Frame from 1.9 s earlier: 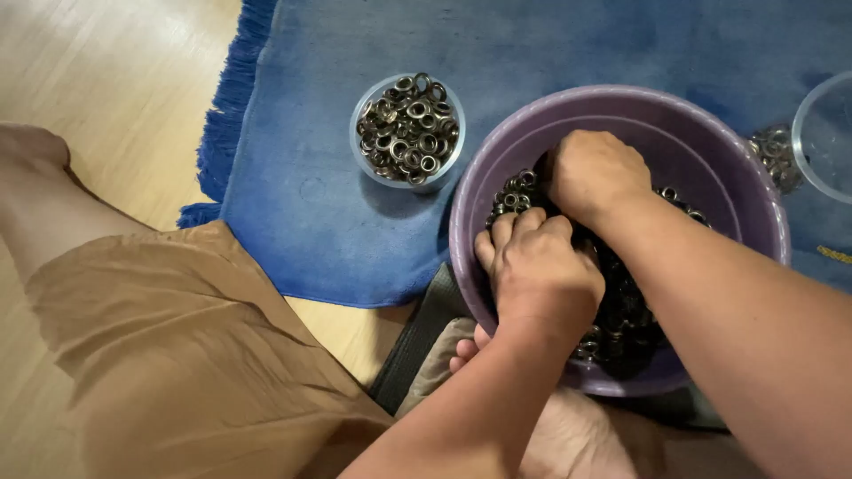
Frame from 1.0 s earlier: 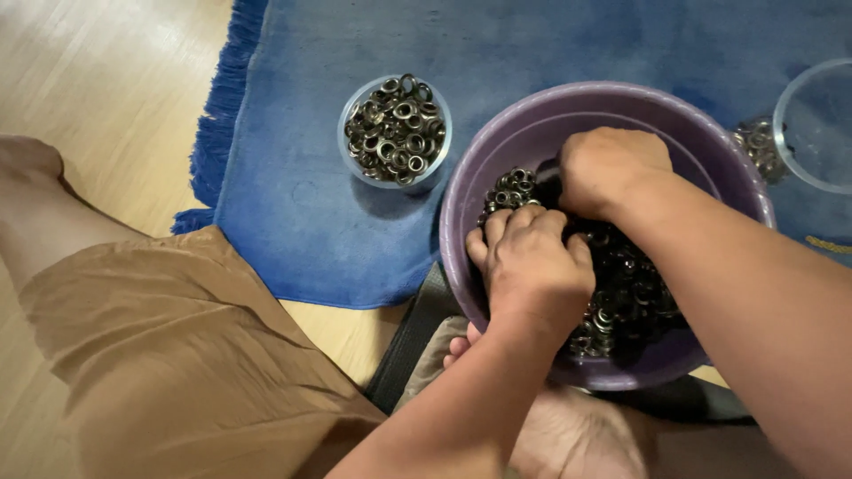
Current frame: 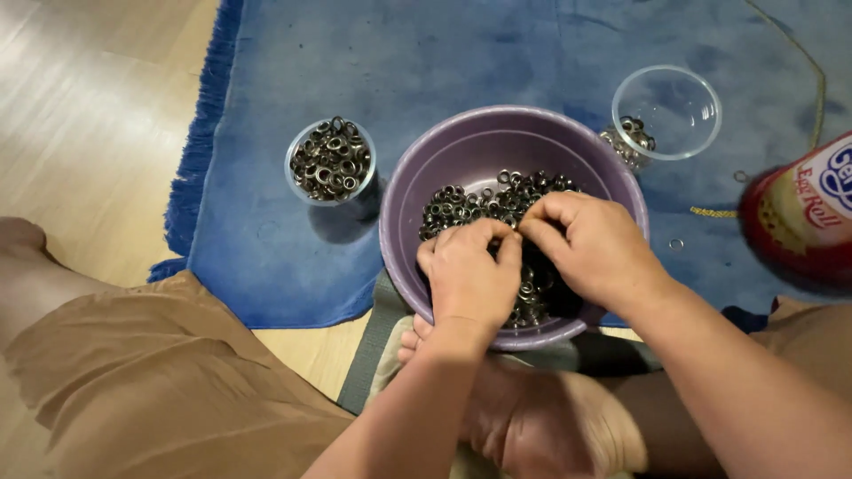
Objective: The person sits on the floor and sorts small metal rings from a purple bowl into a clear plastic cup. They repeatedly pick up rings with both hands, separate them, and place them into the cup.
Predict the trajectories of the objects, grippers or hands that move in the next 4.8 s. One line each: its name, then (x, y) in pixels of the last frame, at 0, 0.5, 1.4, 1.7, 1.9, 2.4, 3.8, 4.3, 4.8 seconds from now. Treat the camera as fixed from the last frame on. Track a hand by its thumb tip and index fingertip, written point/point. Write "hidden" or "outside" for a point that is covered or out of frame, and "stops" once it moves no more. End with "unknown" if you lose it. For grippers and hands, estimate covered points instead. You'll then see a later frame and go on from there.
small dark metal ring: (515, 226) (645, 118) hidden hidden hidden hidden hidden hidden hidden
left hand: (511, 239)/(511, 237) (517, 233)/(501, 225) (508, 234)/(488, 235) (508, 234)/(486, 236) (507, 235)/(489, 236) (507, 237)/(488, 234) (512, 235)/(488, 230) (513, 233)/(488, 233) (512, 239)/(498, 226)
right hand: (523, 223)/(522, 226) (664, 120)/(655, 109) (485, 199)/(477, 194) (489, 193)/(478, 193) (488, 191)/(482, 188) (488, 186)/(487, 178) (476, 172)/(504, 179) (490, 127)/(486, 112) (516, 102)/(504, 94)

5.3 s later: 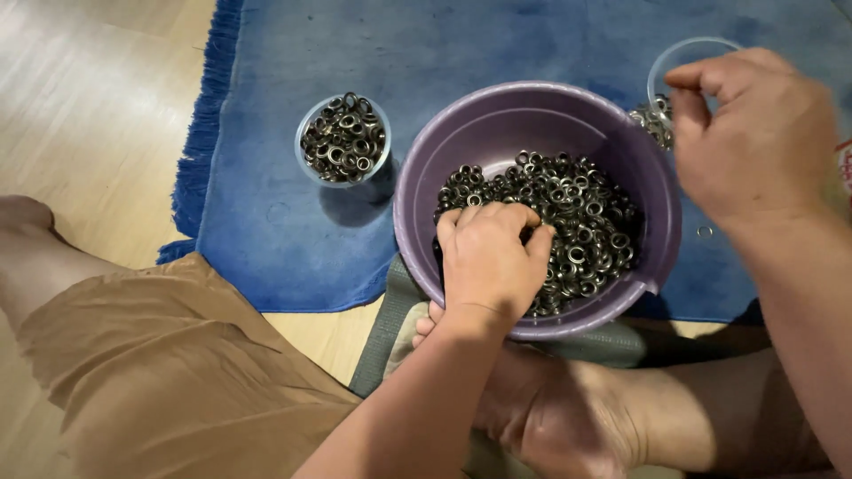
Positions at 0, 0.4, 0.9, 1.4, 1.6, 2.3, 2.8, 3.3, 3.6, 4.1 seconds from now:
small dark metal ring: hidden hidden hidden hidden hidden hidden hidden (538, 221) (535, 225) (584, 195)
left hand: (547, 229)/(537, 226) (551, 229)/(530, 227) (538, 236)/(528, 241) (543, 230)/(529, 232) (546, 233)/(530, 233) (543, 230)/(530, 236) (539, 232)/(508, 206) (535, 231)/(545, 214) (524, 226)/(531, 226) (551, 241)/(544, 219)
right hand: (680, 91)/(672, 80) (534, 165)/(523, 165) (480, 167)/(504, 161) (531, 129)/(539, 130) (523, 122)/(537, 119) (486, 157)/(528, 165) (517, 187)/(511, 181) (551, 230)/(535, 214) (546, 239)/(535, 218) (600, 182)/(587, 190)

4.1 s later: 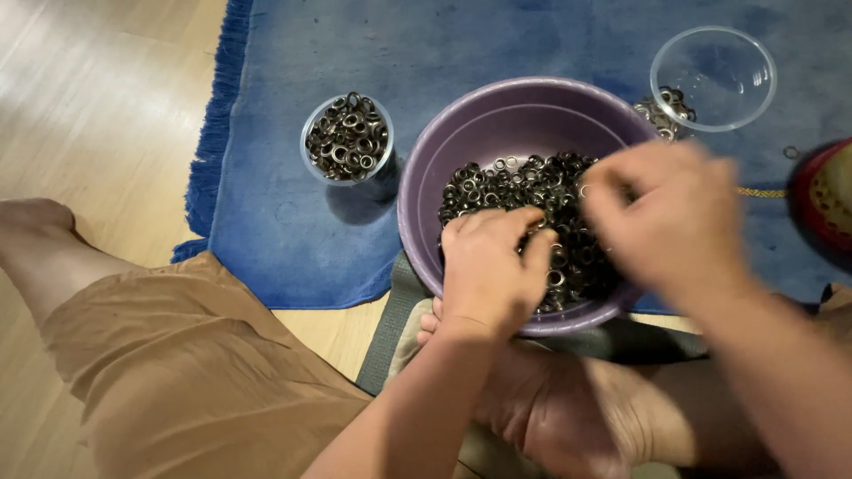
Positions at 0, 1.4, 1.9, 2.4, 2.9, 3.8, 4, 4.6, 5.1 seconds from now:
small dark metal ring: (583, 189) (693, 93) hidden hidden hidden hidden hidden hidden hidden
small dark metal ring: hidden hidden hidden hidden hidden (539, 230) (543, 217) (540, 223) (732, 99)
left hand: (549, 236)/(543, 214) (547, 244)/(548, 254) (543, 232)/(548, 228) (536, 235)/(516, 210) (521, 238)/(508, 224) (531, 239)/(537, 226) stops
right hand: (599, 176)/(587, 185) (714, 93)/(700, 88) (619, 146)/(610, 140) (617, 147)/(614, 148) (745, 93)/(746, 83) (544, 233)/(541, 231) (547, 221)/(538, 220) (549, 218)/(547, 224) (739, 92)/(737, 96)

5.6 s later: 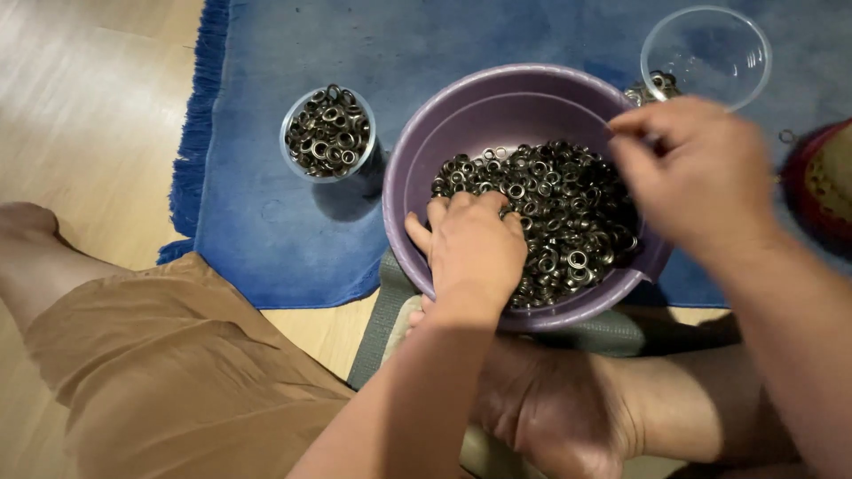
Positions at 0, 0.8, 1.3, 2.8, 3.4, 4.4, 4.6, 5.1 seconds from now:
left hand: (509, 216)/(506, 206) (554, 194)/(550, 179) (551, 203)/(560, 192) (543, 200)/(549, 187) (550, 190)/(540, 183) (532, 190)/(537, 167) (546, 197)/(551, 171) (459, 168)/(453, 167)
right hand: (619, 139)/(612, 125) (578, 196)/(579, 192) (594, 194)/(588, 187) (579, 204)/(563, 190) (584, 186)/(579, 165) (577, 197)/(564, 168) (568, 198)/(553, 179) (578, 212)/(566, 199)

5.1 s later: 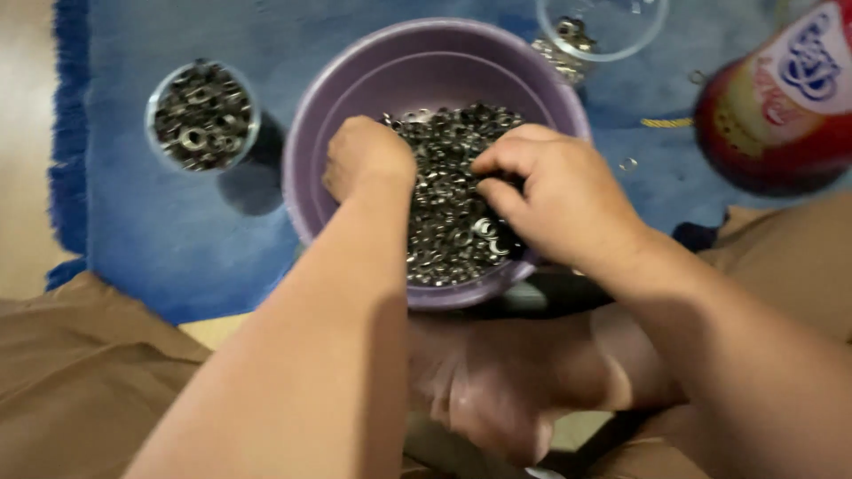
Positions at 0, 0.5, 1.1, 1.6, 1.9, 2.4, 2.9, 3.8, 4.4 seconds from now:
small shiny metal ring: hidden (451, 129) (488, 134) (492, 131) (480, 128) (563, 22) hidden hidden hidden
left hand: (374, 146)/(370, 145) (446, 141)/(443, 118) (469, 144)/(474, 134) (472, 148)/(473, 140) (463, 158)/(473, 157) (418, 171)/(395, 154) (414, 173)/(419, 175) (444, 173)/(449, 164) (454, 160)/(457, 154)
right hand: (486, 182)/(474, 169) (496, 161)/(478, 124) (494, 135)/(500, 121) (503, 136)/(496, 120) (494, 136)/(482, 119) (575, 30)/(565, 14) (597, 22)/(597, 10) (467, 174)/(459, 168) (467, 165)/(459, 161)

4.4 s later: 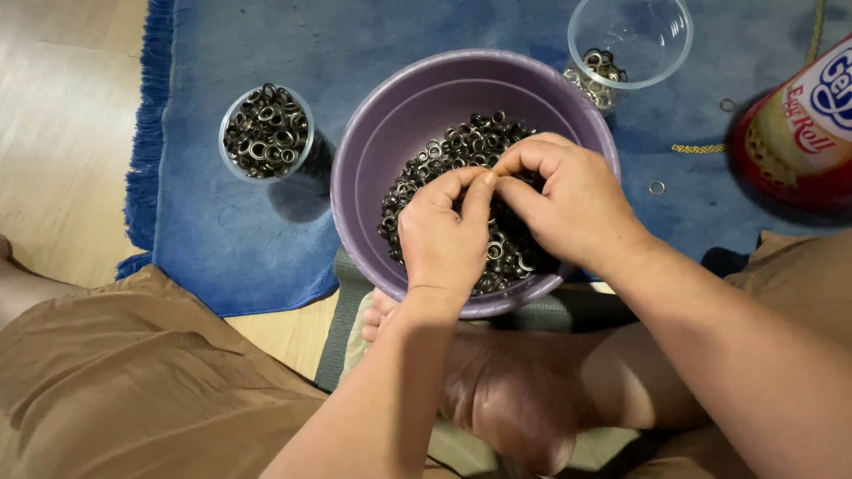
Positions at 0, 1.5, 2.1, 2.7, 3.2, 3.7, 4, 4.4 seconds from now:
left hand: (489, 177)/(492, 172) (472, 181)/(471, 176) (475, 178)/(478, 159) (423, 151)/(423, 152) (414, 140)/(418, 148) (436, 98)/(442, 96) (407, 74)/(413, 82) (508, 123)/(517, 110)
right hand: (501, 182)/(493, 178) (495, 199)/(490, 193) (504, 175)/(490, 163) (511, 178)/(502, 169) (511, 183)/(503, 183) (515, 188)/(507, 182) (518, 188)/(510, 184) (545, 147)/(540, 112)

